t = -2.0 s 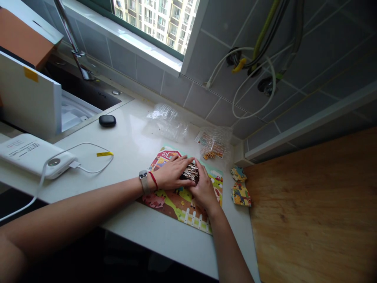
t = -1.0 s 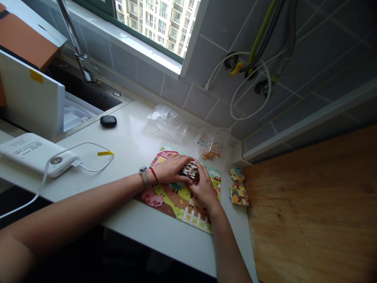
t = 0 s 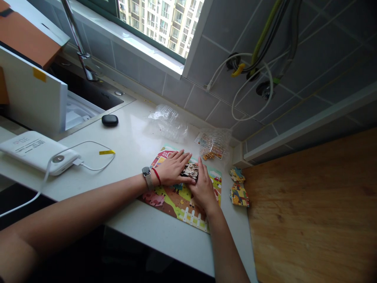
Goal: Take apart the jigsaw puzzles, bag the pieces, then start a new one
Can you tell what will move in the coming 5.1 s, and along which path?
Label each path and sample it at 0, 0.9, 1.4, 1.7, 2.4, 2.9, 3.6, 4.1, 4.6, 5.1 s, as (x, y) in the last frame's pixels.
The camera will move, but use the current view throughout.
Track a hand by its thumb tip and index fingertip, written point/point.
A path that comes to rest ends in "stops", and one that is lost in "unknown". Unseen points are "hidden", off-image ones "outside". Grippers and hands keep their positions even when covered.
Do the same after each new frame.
stack of puzzle pieces: (190, 171) (191, 173) (195, 173) (216, 163) (226, 146) (224, 146) (219, 151) (214, 149) stops
left hand: (195, 181)/(193, 155) (198, 187)/(197, 161) (196, 184)/(195, 159) (196, 179)/(194, 163) (194, 176)/(191, 168) (194, 176)/(190, 169) (194, 176)/(191, 168) (193, 179)/(194, 164) (187, 179)/(190, 165) (173, 193)/(181, 175)
right hand: (190, 180)/(198, 156) (187, 181)/(192, 158) (190, 178)/(196, 162) (210, 162)/(220, 155) (217, 147)/(231, 143) (219, 148)/(223, 139) (218, 159)/(223, 150) (198, 179)/(205, 169) (191, 185)/(200, 173) (186, 198)/(196, 183)

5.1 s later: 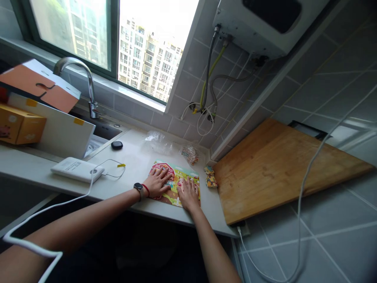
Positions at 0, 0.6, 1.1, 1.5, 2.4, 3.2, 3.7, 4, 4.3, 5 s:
left hand: (169, 186)/(172, 174) (166, 192)/(170, 180) (166, 190)/(170, 180) (165, 190)/(169, 180) (167, 192)/(169, 181) (190, 221)/(194, 206) (190, 220)/(192, 211) (194, 222)/(195, 210) (194, 193)/(199, 183) (190, 189)/(195, 175)

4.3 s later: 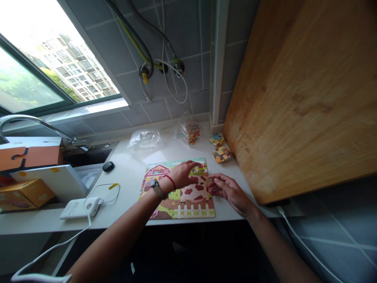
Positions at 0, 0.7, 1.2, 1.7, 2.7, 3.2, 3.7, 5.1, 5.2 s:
green sky-and-field puzzle pieces: (201, 166) (201, 165) (198, 161) (195, 159) (200, 170) stops
left hand: (199, 181)/(203, 166) (196, 176)/(199, 156) (193, 165)/(197, 158) (191, 157)/(193, 156) (195, 178)/(197, 166) stops

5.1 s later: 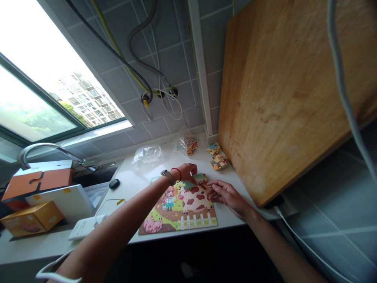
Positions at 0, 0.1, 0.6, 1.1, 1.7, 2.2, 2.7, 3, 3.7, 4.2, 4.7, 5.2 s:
green sky-and-field puzzle pieces: (199, 178) (199, 179) (197, 175) (205, 184) (208, 184) (209, 183) (209, 183) (211, 185) (210, 184) stops

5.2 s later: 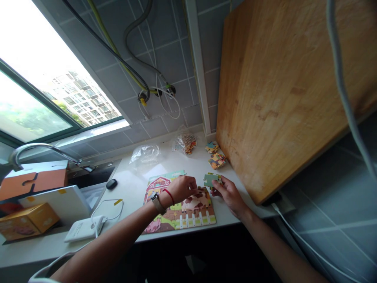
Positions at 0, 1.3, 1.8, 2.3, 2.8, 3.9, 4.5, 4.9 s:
cow-patterned puzzle pieces: (197, 195) (201, 187) (205, 185) (205, 186) (208, 187) (207, 185) (199, 193) (200, 190)
left hand: (197, 191)/(194, 192) (199, 183)/(197, 184) (204, 181)/(201, 176) (199, 181)/(202, 179) (202, 184)/(203, 181) (202, 211)/(201, 195) (200, 193)/(199, 197) (199, 186)/(199, 189)

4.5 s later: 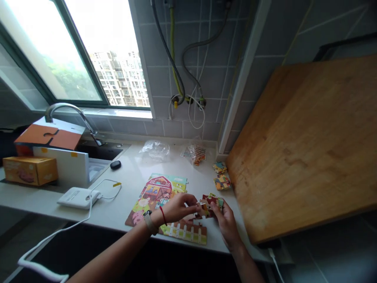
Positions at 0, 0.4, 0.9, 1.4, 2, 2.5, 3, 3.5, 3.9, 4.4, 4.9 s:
green sky-and-field puzzle pieces: (215, 203) (213, 204) (214, 204) (212, 206) (209, 208) (211, 206) (212, 205) (214, 204) (213, 205) (215, 204) (211, 207)
white fence puzzle pieces: (197, 234) (197, 234) (197, 234) (197, 234) (197, 234) (197, 234) (197, 234) (197, 234) (197, 234) (197, 225) (199, 213)
left hand: (201, 208)/(198, 211) (202, 201)/(199, 203) (203, 203)/(199, 203) (203, 203)/(198, 203) (202, 204)/(201, 200) (193, 193)/(199, 198) (194, 194)/(197, 199) (203, 250)/(204, 219) (200, 244)/(201, 228) (196, 231)/(202, 221) (197, 206)/(195, 206)
right hand: (211, 201)/(209, 199) (211, 202)/(206, 199) (212, 201)/(207, 200) (210, 203)/(205, 201) (201, 210)/(199, 204) (204, 207)/(203, 201) (204, 206)/(205, 200) (207, 206)/(208, 198) (207, 206)/(208, 200) (210, 203)/(210, 198) (204, 209)/(205, 198)

